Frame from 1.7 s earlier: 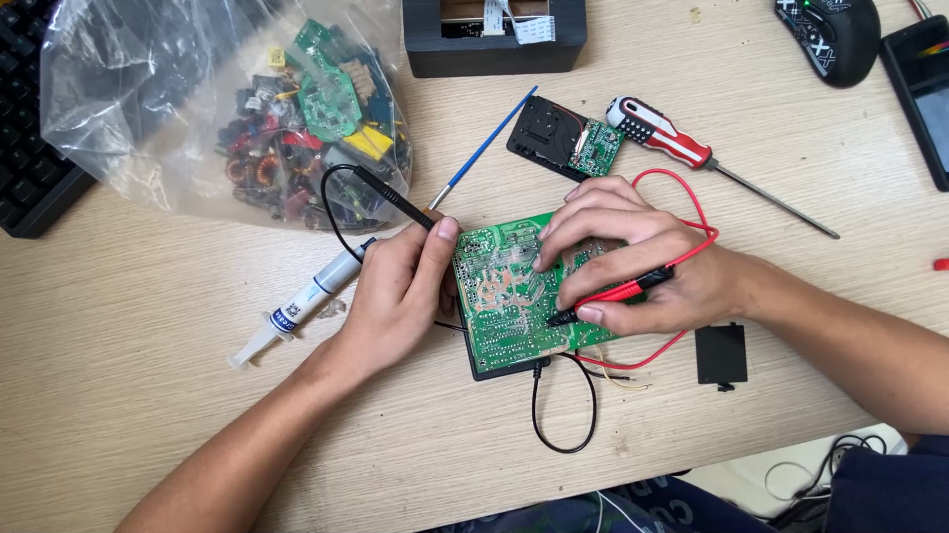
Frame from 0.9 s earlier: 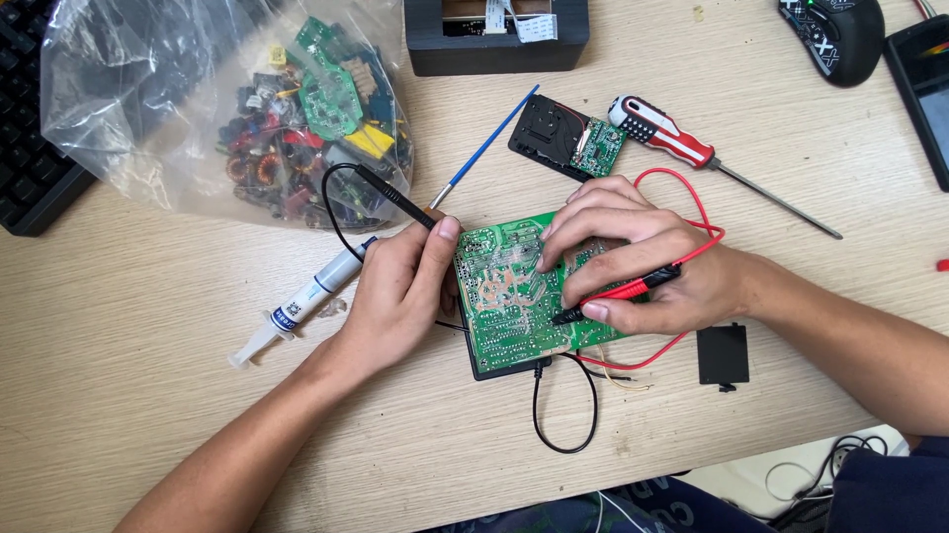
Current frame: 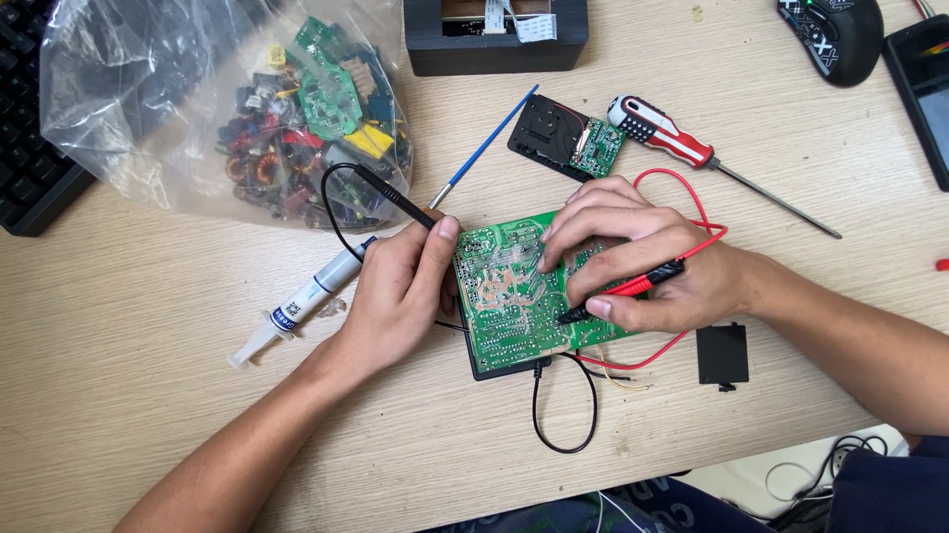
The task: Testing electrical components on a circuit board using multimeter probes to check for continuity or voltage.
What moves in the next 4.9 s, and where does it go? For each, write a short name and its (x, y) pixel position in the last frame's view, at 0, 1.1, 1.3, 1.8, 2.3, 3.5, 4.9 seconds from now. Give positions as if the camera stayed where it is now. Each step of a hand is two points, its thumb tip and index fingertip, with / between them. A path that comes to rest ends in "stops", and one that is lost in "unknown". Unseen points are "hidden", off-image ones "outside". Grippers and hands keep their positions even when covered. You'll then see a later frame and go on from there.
red multimeter probe: (624, 290) (635, 279) (629, 282) (608, 285) (599, 286) (580, 332) (576, 336)
right hand: (591, 309)/(566, 309) (601, 297)/(578, 301) (594, 301)/(573, 302) (573, 310)/(552, 296) (571, 313)/(542, 288) (551, 348)/(526, 325) (551, 356)/(524, 333)

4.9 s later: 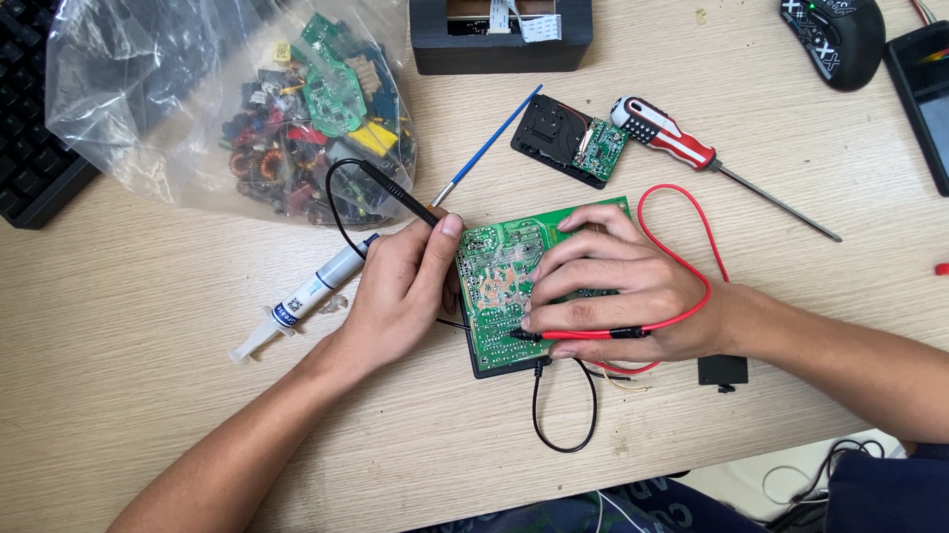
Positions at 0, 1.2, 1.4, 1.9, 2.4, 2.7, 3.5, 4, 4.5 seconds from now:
red multimeter probe: (578, 335) (577, 335) (579, 334) (585, 331) (595, 328) (597, 328) (605, 324) (611, 319) (616, 311)
right hand: (552, 354)/(526, 331) (552, 352)/(528, 332) (552, 352)/(529, 330) (553, 347)/(534, 328) (559, 345)/(542, 327) (562, 344)/(545, 328) (569, 334)/(552, 326) (573, 326)/(558, 324) (576, 319)/(561, 315)

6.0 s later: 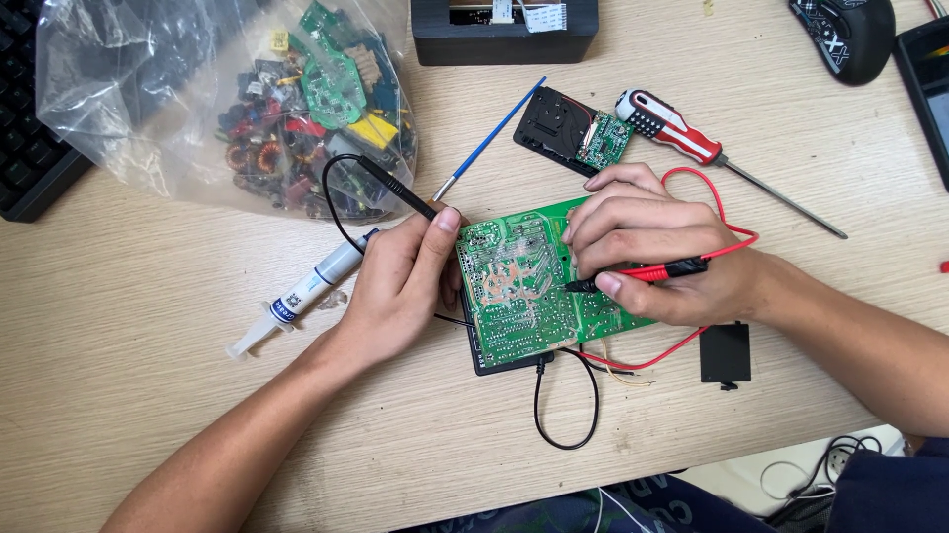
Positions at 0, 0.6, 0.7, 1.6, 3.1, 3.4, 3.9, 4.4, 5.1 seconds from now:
red multimeter probe: (638, 275) (644, 261) (647, 256) (659, 239) (677, 223) (682, 217) (689, 211) (674, 224) (661, 237)
right hand: (596, 282)/(579, 285) (604, 268)/(583, 270) (607, 262)/(585, 264) (619, 245)/(600, 247) (633, 225)/(620, 237) (639, 215)/(630, 232) (644, 206)/(634, 225) (633, 220)/(614, 225) (619, 234)/(604, 237)

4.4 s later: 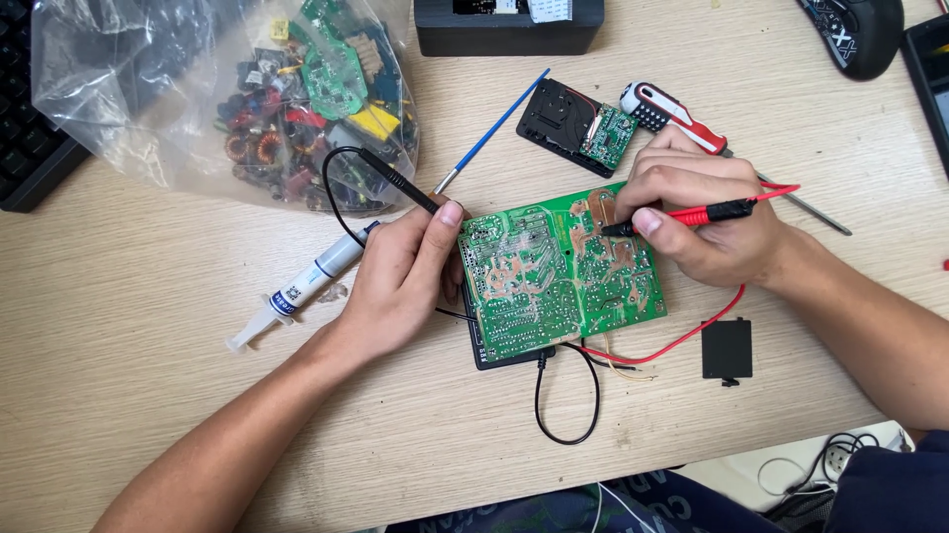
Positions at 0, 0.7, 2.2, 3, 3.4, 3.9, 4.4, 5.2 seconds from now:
red multimeter probe: (679, 219) (666, 232) (624, 255) (613, 272) (607, 293) (608, 301) (605, 304) (596, 329)
right hand: (638, 214)/(618, 220) (623, 228)/(607, 232) (584, 259)/(572, 251) (574, 288)/(558, 268) (567, 307)/(551, 286) (568, 313)/(554, 294) (565, 319)/(551, 295) (558, 343)/(542, 316)

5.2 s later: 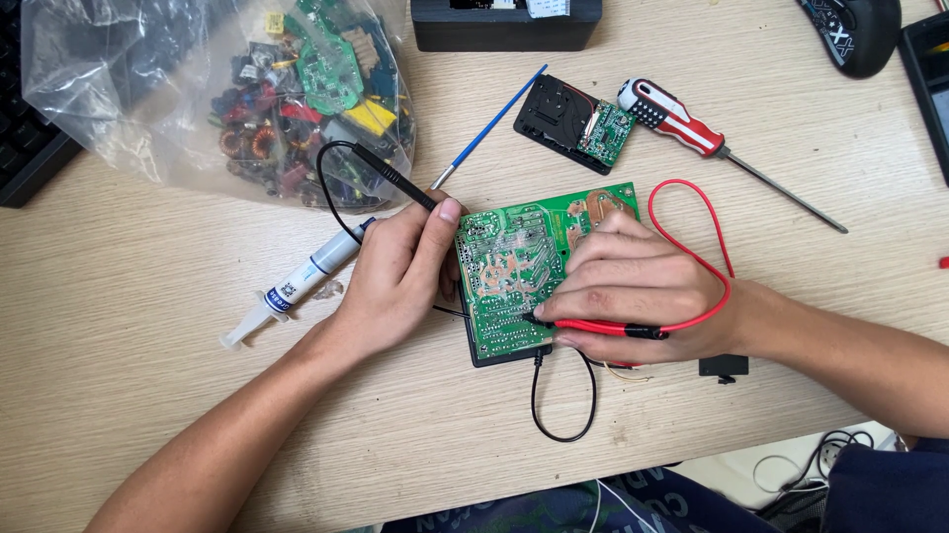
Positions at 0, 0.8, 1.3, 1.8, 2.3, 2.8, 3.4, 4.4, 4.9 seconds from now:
red multimeter probe: (593, 326) (577, 338) (577, 331) (586, 331) (594, 337) (601, 335) (606, 333) (616, 331) (617, 331)
right hand: (555, 340)/(539, 313) (556, 351)/(524, 323) (553, 345)/(523, 316) (555, 342)/(531, 316) (564, 347)/(540, 325) (565, 339)/(544, 323) (568, 335)/(550, 322) (579, 329)/(553, 321) (577, 325)/(555, 321)

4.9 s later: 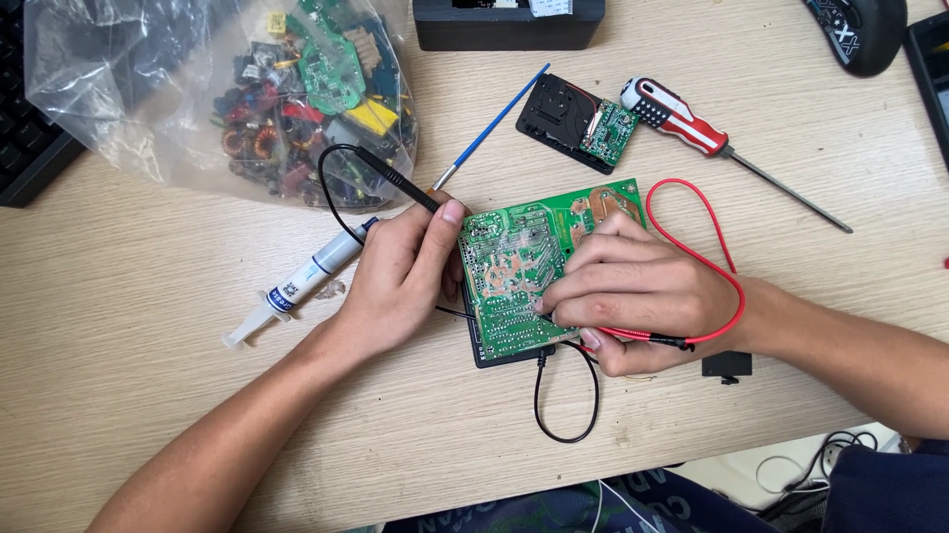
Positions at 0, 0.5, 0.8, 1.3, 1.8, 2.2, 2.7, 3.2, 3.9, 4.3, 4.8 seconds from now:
red multimeter probe: (620, 332) (621, 333) (624, 332) (619, 326) (625, 330) (623, 328) (626, 321) (622, 317) (625, 315) (622, 306) (610, 319)

